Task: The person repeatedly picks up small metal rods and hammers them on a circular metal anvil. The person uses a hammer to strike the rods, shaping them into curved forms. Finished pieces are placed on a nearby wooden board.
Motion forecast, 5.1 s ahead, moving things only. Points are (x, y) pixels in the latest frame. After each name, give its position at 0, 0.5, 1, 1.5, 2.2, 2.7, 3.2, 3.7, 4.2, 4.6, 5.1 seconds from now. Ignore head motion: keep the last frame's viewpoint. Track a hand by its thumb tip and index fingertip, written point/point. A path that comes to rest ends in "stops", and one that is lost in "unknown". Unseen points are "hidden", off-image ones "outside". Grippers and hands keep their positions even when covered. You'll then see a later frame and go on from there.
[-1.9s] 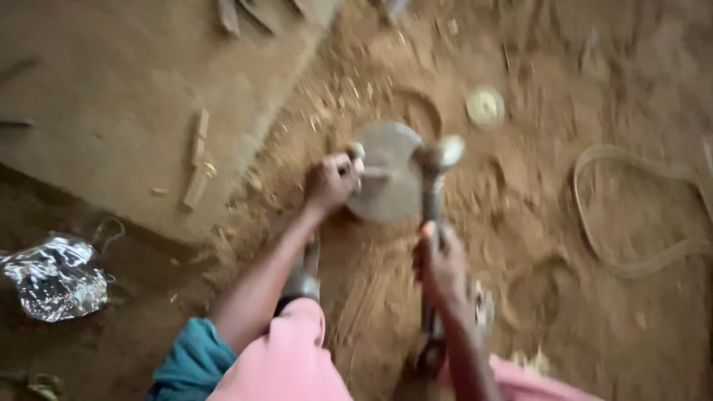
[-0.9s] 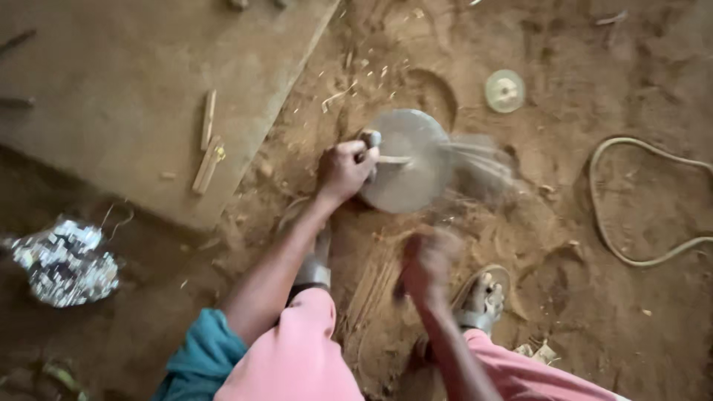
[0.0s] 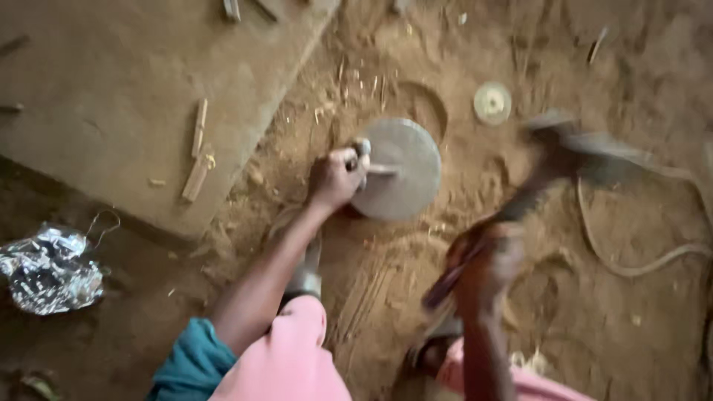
steel hammer with dark handle: (529, 195) (443, 213) (418, 227) (432, 219) (608, 274) (420, 229) (423, 230) (418, 233) (422, 230) (408, 251) (409, 252)
short metal rod: (375, 169) (375, 167) (377, 168) (380, 168) (380, 168) (377, 168) (354, 183) (330, 200) (356, 218) (363, 217) (365, 217)
left hand: (368, 160)/(356, 175) (371, 160)/(361, 168) (364, 157)/(356, 176) (370, 159)/(358, 172) (369, 156)/(361, 170) (361, 150)/(352, 164) (390, 163)/(386, 158) (333, 205)/(335, 195) (352, 227)/(349, 230) (358, 230)/(354, 224) (360, 226)/(355, 234)
right hand: (495, 230)/(478, 233) (435, 225)/(425, 242) (414, 236)/(409, 255) (426, 231)/(417, 249) (548, 244)/(515, 236) (414, 237)/(413, 255) (420, 238)/(413, 256) (414, 240)/(409, 259) (420, 243)/(412, 262) (406, 264)/(402, 278) (405, 263)/(401, 277)

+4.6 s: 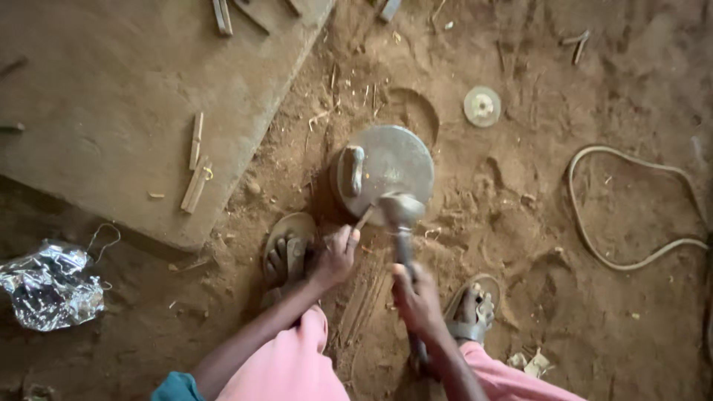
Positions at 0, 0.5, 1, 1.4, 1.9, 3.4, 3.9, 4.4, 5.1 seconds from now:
steel hammer with dark handle: (404, 254) (406, 256) (505, 255) (460, 236) (418, 247) (423, 242) (417, 241) (415, 245) (400, 236)
short metal rod: (360, 223) (361, 223) (361, 224) (362, 223) (360, 224) (358, 224) (279, 135) (160, 3) (160, 3)
left hand: (355, 236)/(351, 230) (357, 232)/(352, 240) (357, 234)/(350, 242) (358, 234)/(351, 237) (356, 231)/(354, 242) (352, 228)/(356, 243) (223, 93)/(203, 88) (195, 155)/(183, 162) (186, 159)/(175, 168)
right hand: (403, 267)/(400, 281) (402, 266)/(399, 280) (447, 278)/(431, 269) (449, 270)/(433, 272) (416, 257)/(413, 277) (418, 253)/(416, 270) (412, 250)/(411, 267) (410, 252)/(410, 270) (394, 241)/(394, 258)

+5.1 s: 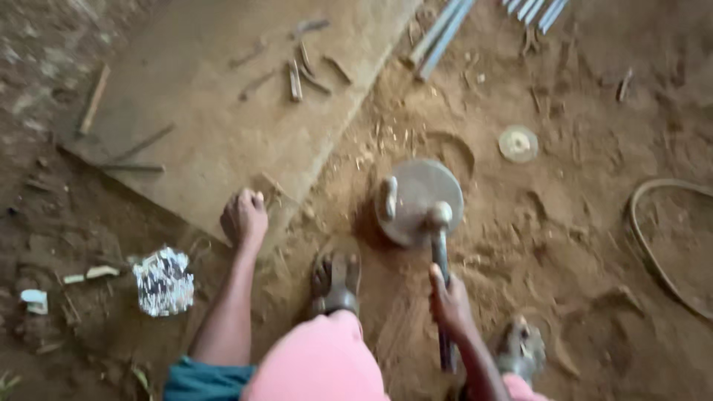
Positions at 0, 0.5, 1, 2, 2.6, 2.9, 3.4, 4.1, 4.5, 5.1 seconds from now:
steel hammer with dark handle: (440, 265) (439, 273) (438, 268) (455, 243) (480, 237) (552, 274) (589, 277) (574, 281) (598, 246) (596, 243)
short metal rod: (277, 188) (281, 195) (391, 202) (400, 205) stops
left hand: (264, 194)/(256, 201) (290, 189)/(280, 203) (374, 202)/(371, 208) (389, 196)/(383, 204) (393, 196)/(389, 198) (392, 199)/(385, 205) stops
right hand: (434, 269)/(435, 287) (431, 274)/(433, 292) (432, 273)/(433, 290) (447, 264)/(444, 259) (474, 261)/(470, 265) (472, 261)/(464, 271) (592, 280)/(546, 262) (520, 265)/(492, 266) (566, 275)/(536, 274) (562, 272)/(535, 276)

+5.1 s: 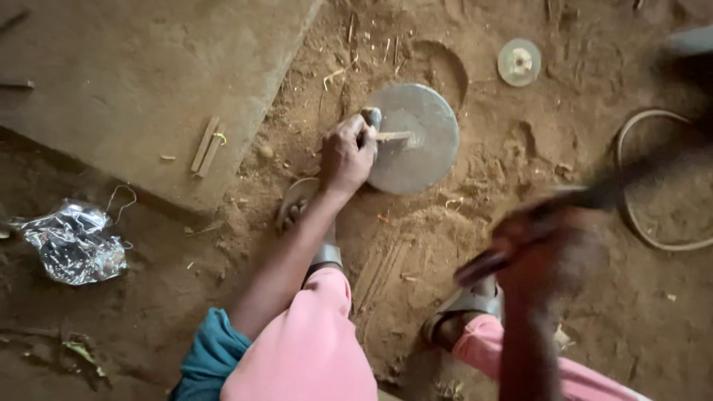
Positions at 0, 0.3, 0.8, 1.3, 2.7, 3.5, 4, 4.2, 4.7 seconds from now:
steel hammer with dark handle: (613, 192) (418, 190) (596, 235) (607, 240) (435, 205) stops
short metal rod: (385, 136) (386, 135) (387, 138) (386, 136) (378, 137) outside outside stops
left hand: (373, 128)/(365, 136) (372, 126)/(365, 131) (372, 129)/(366, 134) (372, 129)/(368, 132) (339, 105)/(351, 144) (205, 77)/(175, 72) (206, 158)/(191, 159) (213, 157)/(198, 160) (204, 156)/(195, 160)
right hand: (567, 221)/(534, 224) (438, 200)/(427, 217) (488, 209)/(461, 212) (594, 250)/(550, 243) (428, 214)/(429, 230) stops

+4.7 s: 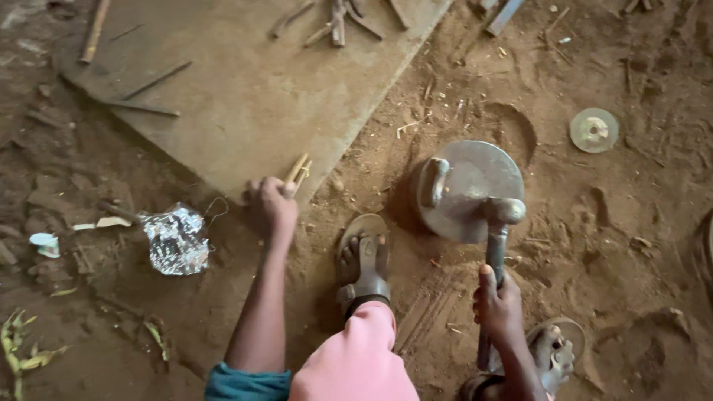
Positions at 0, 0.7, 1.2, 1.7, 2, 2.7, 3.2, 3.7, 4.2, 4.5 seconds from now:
steel hammer with dark handle: (495, 258) (490, 263) (516, 252) (608, 230) (593, 280) (501, 248) (478, 246) (690, 341) (495, 253) (490, 250)
short metal rod: (294, 173) (447, 187) (449, 188) (453, 188) (454, 191) (452, 188) (452, 189) (452, 188) (447, 188) (443, 183)
left hand: (287, 185)/(279, 187) (437, 182)/(423, 176) (441, 175)/(428, 176) (439, 176)/(430, 181) (441, 175)/(436, 178) (441, 171)/(435, 172) (440, 175)/(436, 175) (442, 177)/(433, 179) (441, 176)/(429, 176) (432, 174)/(423, 175)
right hand: (485, 267)/(484, 285) (480, 271)/(480, 289) (499, 269)/(491, 269) (587, 278)/(561, 273) (556, 285)/(524, 283) (493, 256)/(483, 273) (491, 261)/(481, 272) (573, 284)/(539, 282) (483, 263)/(485, 263) (480, 254)/(476, 263)

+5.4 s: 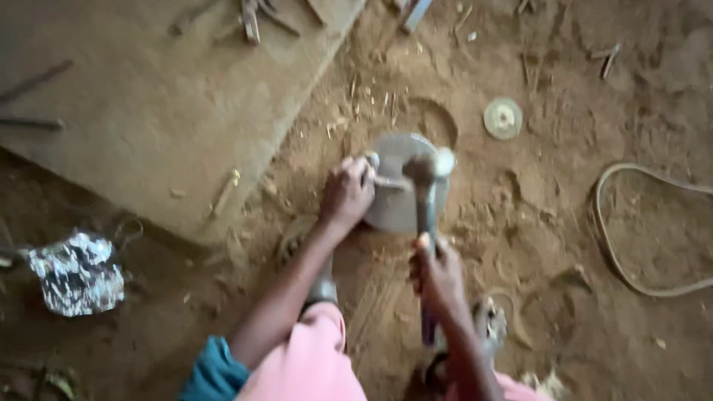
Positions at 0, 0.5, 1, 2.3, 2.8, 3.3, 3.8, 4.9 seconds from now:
steel hammer with dark handle: (427, 223) (449, 236) (508, 244) (433, 239) (435, 237) (435, 238) (434, 240) (442, 234)
short metal rod: (384, 182) (388, 184) (383, 185) (301, 72) (271, 24) stops
short metal rod: (225, 193) (225, 193) (225, 193) (225, 193) (225, 193) (225, 186) (186, 204) (394, 165)
left hand: (370, 168)/(370, 165) (372, 169)/(373, 166) (371, 171)/(371, 164) (311, 84)/(287, 83) (213, 212)/(198, 207) (219, 194)/(209, 197) (182, 215)/(177, 213) (383, 165)/(373, 156)
right hand: (424, 246)/(419, 258) (431, 250)/(426, 265) (427, 259)/(427, 268) (427, 248)/(427, 265) (428, 247)/(429, 265) (429, 246)/(429, 265) (427, 249)/(427, 264) (434, 244)/(434, 257)

